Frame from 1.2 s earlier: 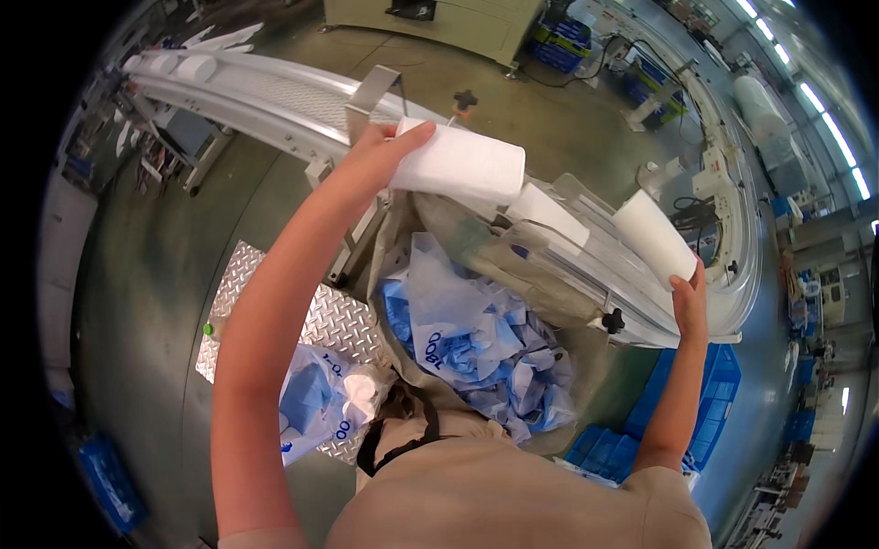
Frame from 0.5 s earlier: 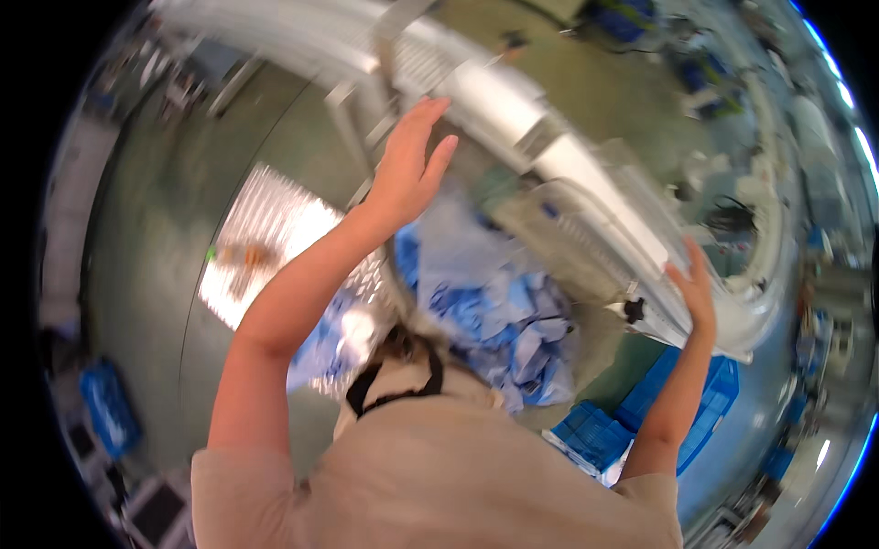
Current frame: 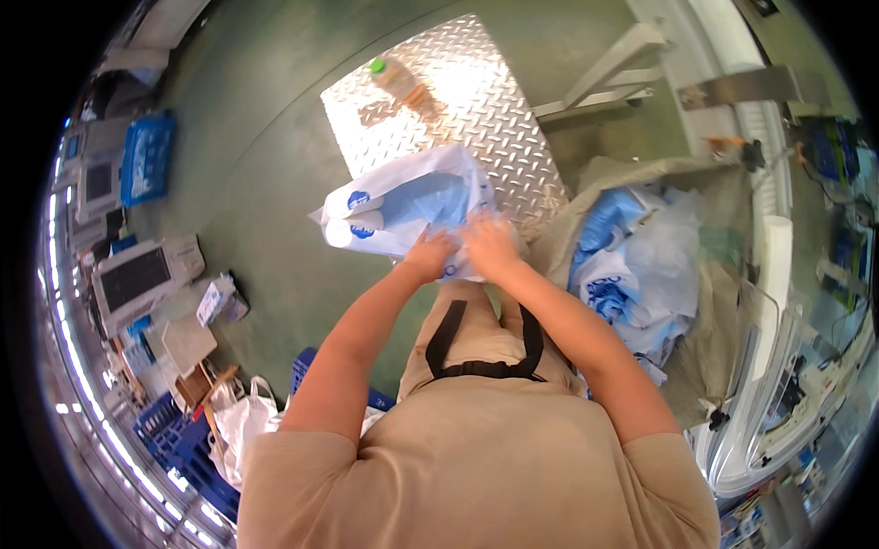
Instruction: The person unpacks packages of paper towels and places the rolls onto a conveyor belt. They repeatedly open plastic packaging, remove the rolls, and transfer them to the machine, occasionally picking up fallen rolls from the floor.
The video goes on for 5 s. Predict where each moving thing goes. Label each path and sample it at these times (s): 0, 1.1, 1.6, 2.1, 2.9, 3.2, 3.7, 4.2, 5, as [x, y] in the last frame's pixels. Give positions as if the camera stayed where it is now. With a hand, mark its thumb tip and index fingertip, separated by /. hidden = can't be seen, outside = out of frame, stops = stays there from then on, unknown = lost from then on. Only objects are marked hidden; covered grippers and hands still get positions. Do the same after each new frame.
blue and white plastic package: [405, 209] [420, 224] [425, 237] [510, 179] [494, 190] [504, 181] [528, 220] [528, 220] [501, 175]
white paper towel roll: hidden hidden [439, 216] [448, 182] [389, 242] [389, 217] [681, 153] [764, 235] hidden
white paper towel roll: hidden hidden [476, 209] [476, 209] [506, 216] [489, 203] [788, 351] [748, 392] hidden
left hand: [440, 261]/[453, 247] [501, 247]/[498, 208] [459, 232]/[437, 199] [437, 180]/[411, 176] [358, 248]/[365, 252] [353, 222]/[362, 223] [609, 54]/[635, 94] [799, 218]/[778, 173] [441, 232]/[435, 204]
right hand: [476, 243]/[473, 220] [524, 216]/[531, 190] [542, 188]/[531, 182] [606, 178]/[604, 162] [514, 226]/[502, 199] [499, 220]/[492, 181] [775, 406]/[795, 384] [750, 425]/[749, 422] [439, 200]/[432, 183]

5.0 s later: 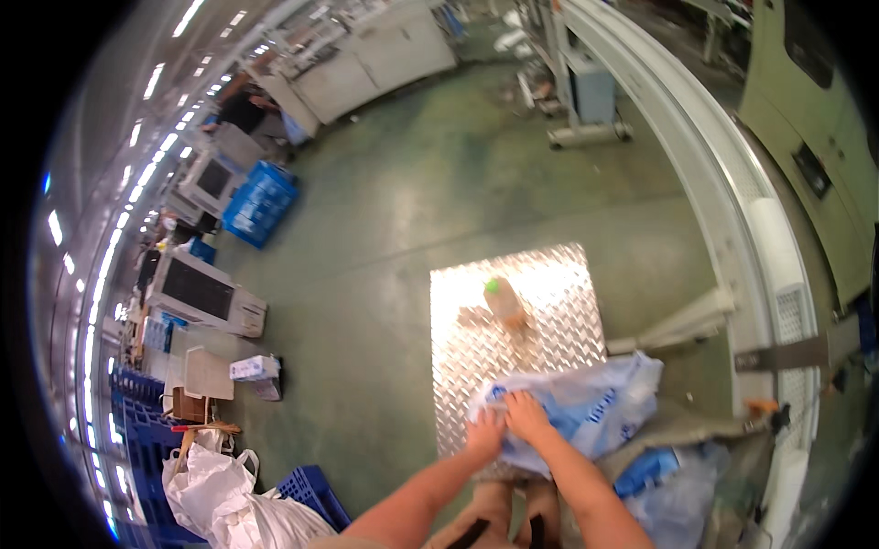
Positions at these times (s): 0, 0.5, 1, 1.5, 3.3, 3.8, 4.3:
blue and white plastic package: [570, 409] [567, 394] [563, 369] [566, 372] [548, 342] stops
white paper towel roll: [500, 410] [500, 400] [593, 487] [806, 500] hidden hidden hidden
white paper towel roll: hidden [500, 426] [492, 410] [501, 410] outside hidden hidden
left hand: [498, 440]/[503, 415] [484, 441]/[485, 417] [489, 430]/[477, 394] [510, 431]/[493, 394] [522, 441]/[533, 424] [428, 485]/[421, 474] [436, 544]/[438, 541]
right hand: [509, 416]/[509, 399] [513, 415]/[516, 390] [601, 514]/[591, 466] [812, 508]/[819, 483] unknown

